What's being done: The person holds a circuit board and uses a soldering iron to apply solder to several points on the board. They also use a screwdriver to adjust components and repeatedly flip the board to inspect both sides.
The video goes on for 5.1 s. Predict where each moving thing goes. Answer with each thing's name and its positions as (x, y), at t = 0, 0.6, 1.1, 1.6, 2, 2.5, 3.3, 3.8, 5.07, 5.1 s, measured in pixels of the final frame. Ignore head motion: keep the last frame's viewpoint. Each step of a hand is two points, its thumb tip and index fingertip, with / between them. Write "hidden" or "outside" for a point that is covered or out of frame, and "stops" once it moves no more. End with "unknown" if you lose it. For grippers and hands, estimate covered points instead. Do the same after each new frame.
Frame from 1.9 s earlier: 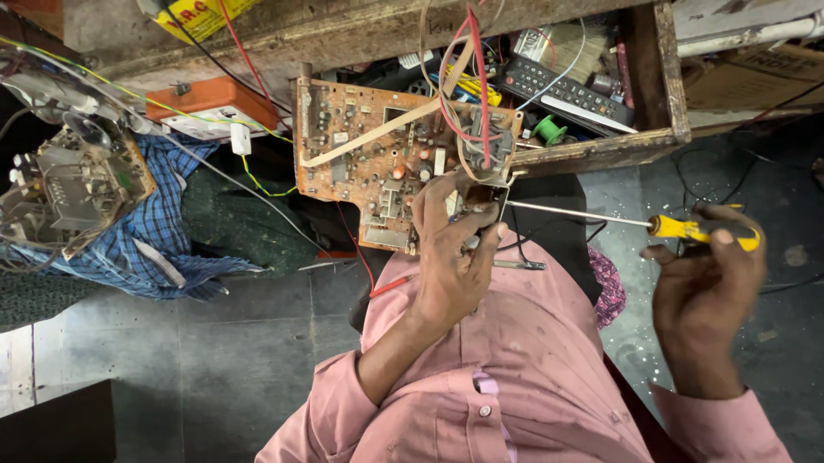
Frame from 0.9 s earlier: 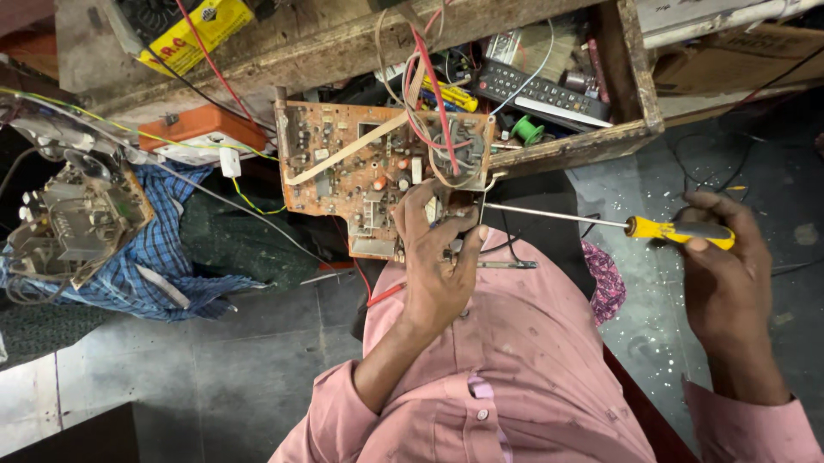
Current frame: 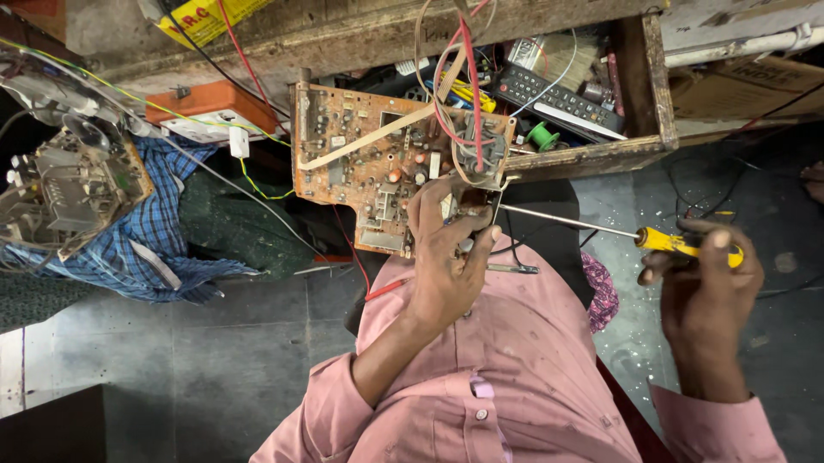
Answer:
yellow-handled screwdriver: (635, 235) (628, 243) (629, 234) (626, 243) (627, 245) (624, 237) (626, 248) (615, 254) (617, 234) (621, 233)
right hand: (714, 236)/(696, 229) (727, 246)/(684, 232) (721, 243)/(681, 237) (715, 233)/(681, 231) (720, 237)/(679, 238) (708, 240)/(684, 215) (689, 244)/(676, 234) (653, 258)/(647, 251) (599, 235)/(597, 227) (602, 235)/(598, 226)

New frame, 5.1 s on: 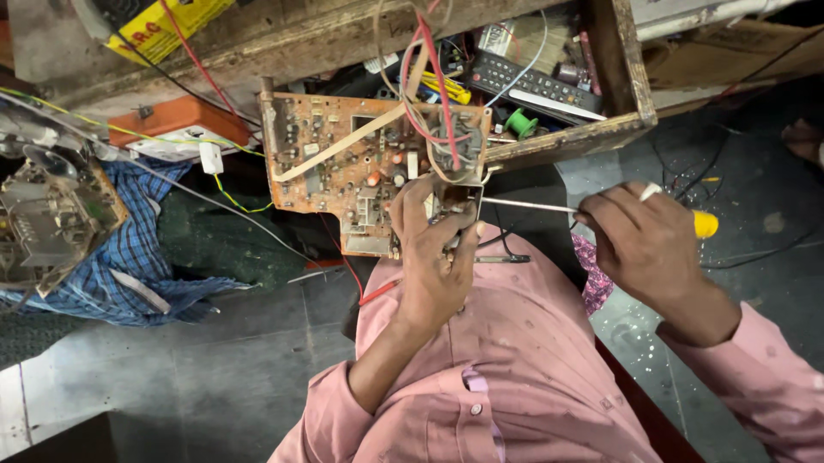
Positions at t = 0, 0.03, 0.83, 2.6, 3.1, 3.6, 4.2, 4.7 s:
large brown and green circuit board: (376, 167) (377, 167) (381, 166) (366, 165) (342, 159) (356, 172) (361, 165) (362, 168)
yellow-handled screwdriver: (605, 213) (609, 212) (601, 214) (534, 61) stops
left hand: (478, 231)/(473, 216) (479, 231)/(473, 216) (483, 230)/(475, 215) (472, 228)/(464, 206) (447, 224)/(439, 201) (468, 277)/(471, 260) (452, 203)/(450, 188) (455, 204)/(455, 193)
right hand: (588, 217)/(585, 209) (590, 216)/(585, 208) (564, 221)/(566, 201) outside outside (499, 260)/(514, 244) (485, 208)/(482, 198) (480, 211)/(478, 199)

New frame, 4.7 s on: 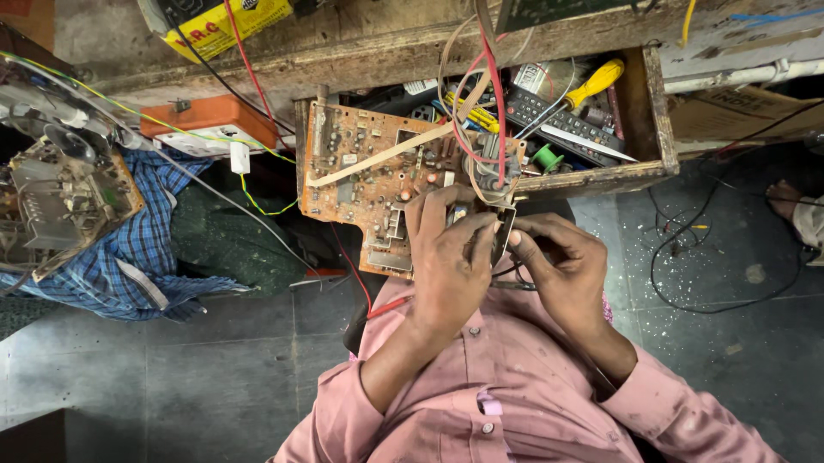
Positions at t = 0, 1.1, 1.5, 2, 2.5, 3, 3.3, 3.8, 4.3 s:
left hand: (492, 228)/(493, 217) (488, 230)/(494, 217) (488, 229)/(495, 215) (492, 236)/(500, 215) (500, 265)/(496, 228) (512, 264)/(497, 234) (509, 261)/(498, 232) stops

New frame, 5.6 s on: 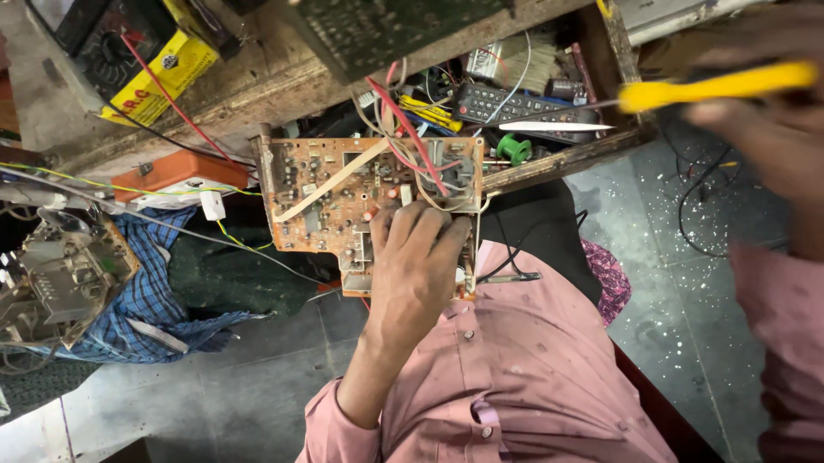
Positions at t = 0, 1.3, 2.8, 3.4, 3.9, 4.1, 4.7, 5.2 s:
large brown and green circuit board: (373, 206) (387, 210) (368, 192) (366, 195) (364, 198) (363, 197) (358, 202) (345, 212)
yellow-handled screwdriver: (618, 102) (634, 231) (621, 237) (620, 236) (612, 228) (620, 226) (699, 138) (550, 95)
left hand: (453, 248)/(465, 218) (459, 243)/(470, 228) (464, 247)/(475, 221) (469, 245)/(473, 224) (481, 230)/(463, 231) (483, 224)/(463, 231) (455, 248)/(460, 230) (488, 305)/(429, 241)
right hand: (665, 108)/(693, 66) (690, 237)/(690, 211) (663, 245)/(641, 229) (666, 258)/(626, 228) (661, 245)/(627, 228) (666, 244)/(635, 219) (737, 141)/(696, 129) (597, 122)/(569, 99)

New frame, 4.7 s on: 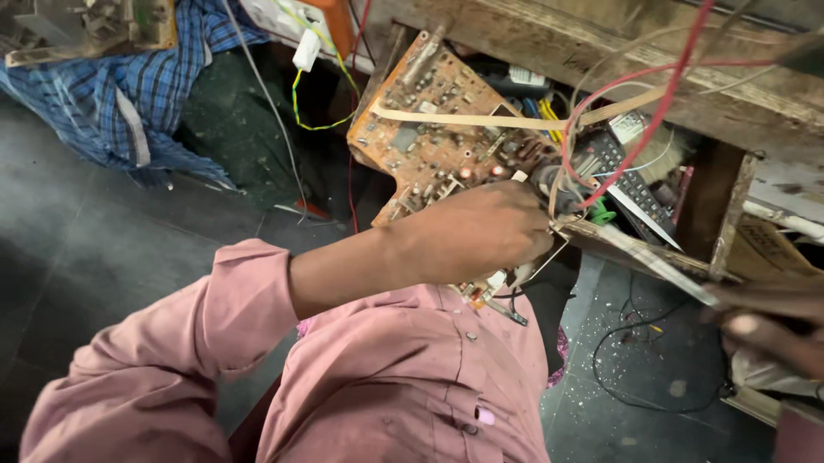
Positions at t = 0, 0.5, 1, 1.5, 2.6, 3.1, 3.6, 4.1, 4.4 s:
large brown and green circuit board: (458, 154) (452, 155) (461, 159) (523, 261) (599, 123) (601, 132) stops
yellow-handled screwdriver: (711, 300) (662, 189) (655, 197) (714, 206) stops
left hand: (514, 255)/(531, 244) (514, 321)/(515, 235) (502, 288)/(542, 226) (447, 395)/(433, 218) (470, 110)/(493, 44) (494, 104)/(496, 38) (501, 84)/(494, 35) stops
right hand: (734, 320)/(709, 292) (679, 237)/(673, 204) (652, 216)/(654, 188) (608, 266)/(632, 228) (689, 185)/(786, 137) (690, 171)/(781, 125) stops

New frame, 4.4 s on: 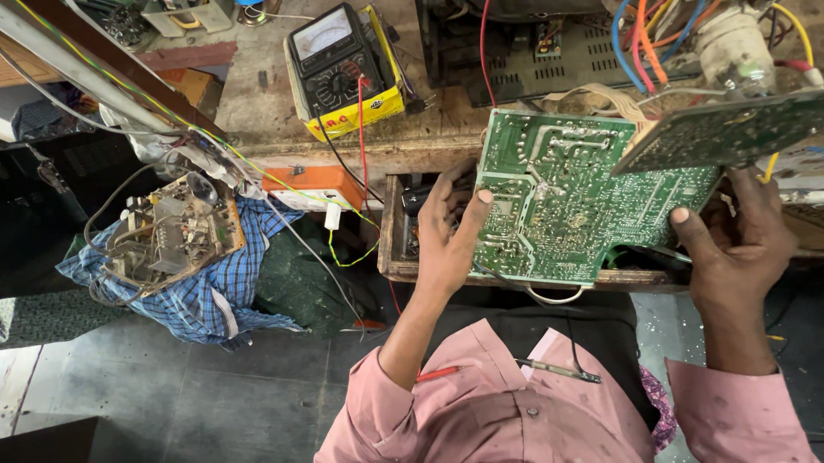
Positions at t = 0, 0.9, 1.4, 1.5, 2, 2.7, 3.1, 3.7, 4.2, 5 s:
left hand: (486, 196)/(473, 163) (469, 190)/(474, 166) (458, 208)/(460, 181) (459, 210)/(461, 184) (457, 232)/(445, 201) (444, 309)/(433, 288) (478, 351)/(477, 328) (477, 347)/(474, 324) (476, 347)/(472, 324) (448, 258)/(434, 222)
right hand: (672, 208)/(722, 155) (672, 211)/(721, 163) (674, 212)/(722, 169) (674, 214)/(723, 174) (678, 214)/(728, 170) (654, 338)/(662, 320) (579, 362)/(575, 343) (577, 359)/(573, 340) (576, 358)/(572, 340) (701, 285)/(716, 257)

